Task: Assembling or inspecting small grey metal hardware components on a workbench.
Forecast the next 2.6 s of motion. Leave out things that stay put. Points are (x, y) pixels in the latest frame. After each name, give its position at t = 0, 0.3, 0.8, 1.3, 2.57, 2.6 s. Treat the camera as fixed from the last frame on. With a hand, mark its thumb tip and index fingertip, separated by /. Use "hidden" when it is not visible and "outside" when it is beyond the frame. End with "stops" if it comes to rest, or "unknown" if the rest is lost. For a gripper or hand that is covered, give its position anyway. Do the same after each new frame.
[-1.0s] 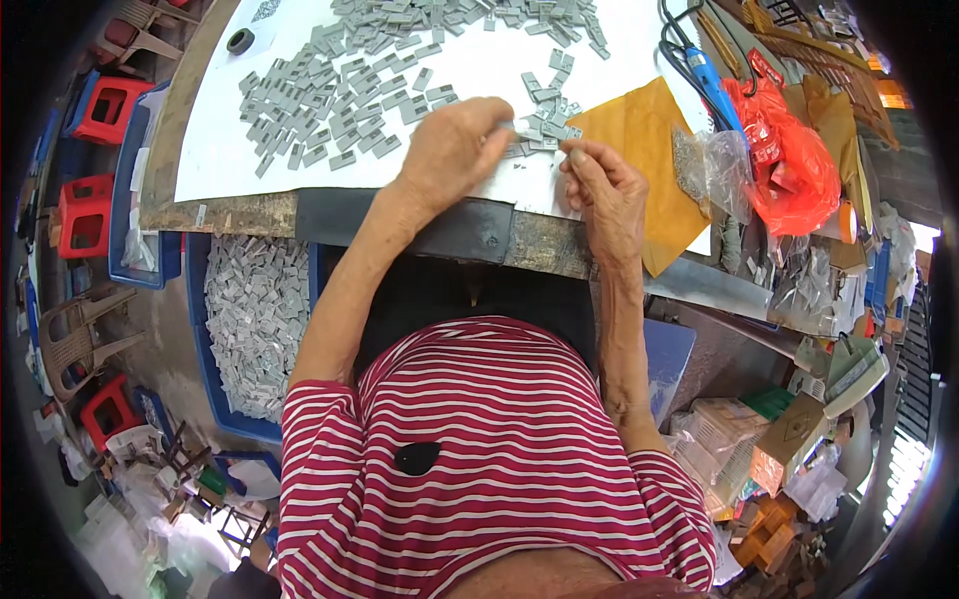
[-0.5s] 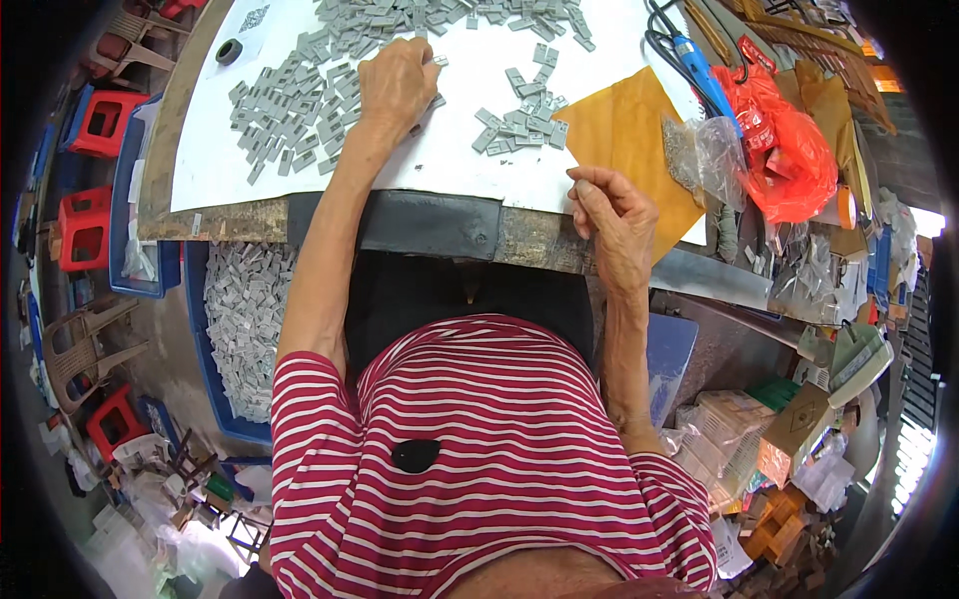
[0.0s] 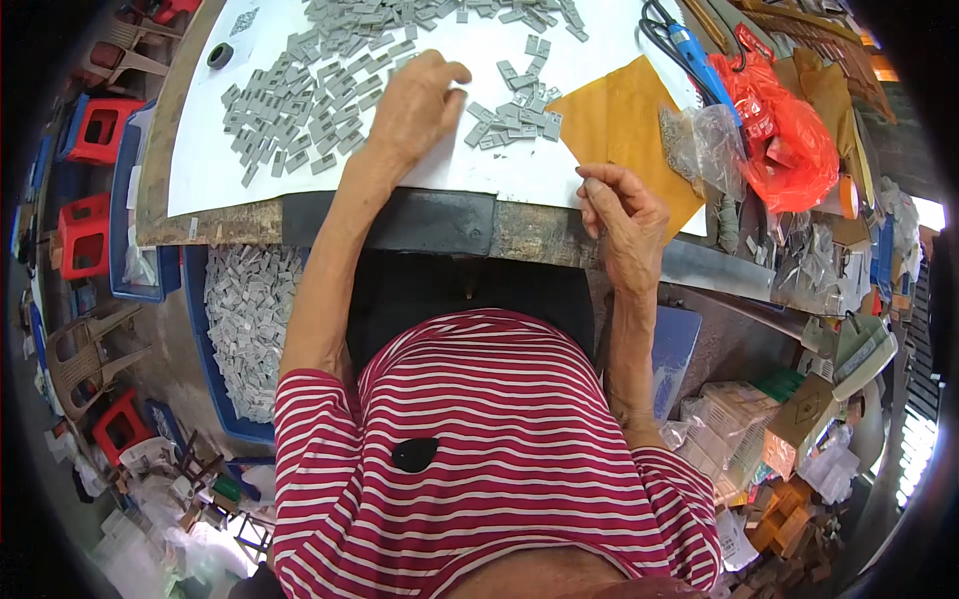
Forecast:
grey metal hinge plate: hidden hidden hidden (455, 115) (530, 160) (530, 160)
left hand: (450, 87)/(456, 73) (465, 111)/(474, 100) (463, 113)/(460, 105) (462, 120)/(460, 112) (527, 165)/(541, 146) (526, 166)/(539, 147)
right hand: (593, 182)/(585, 172) (644, 177)/(637, 166) (625, 170)/(627, 166) (620, 171)/(622, 164) (590, 160)/(582, 169) (586, 160)/(578, 169)

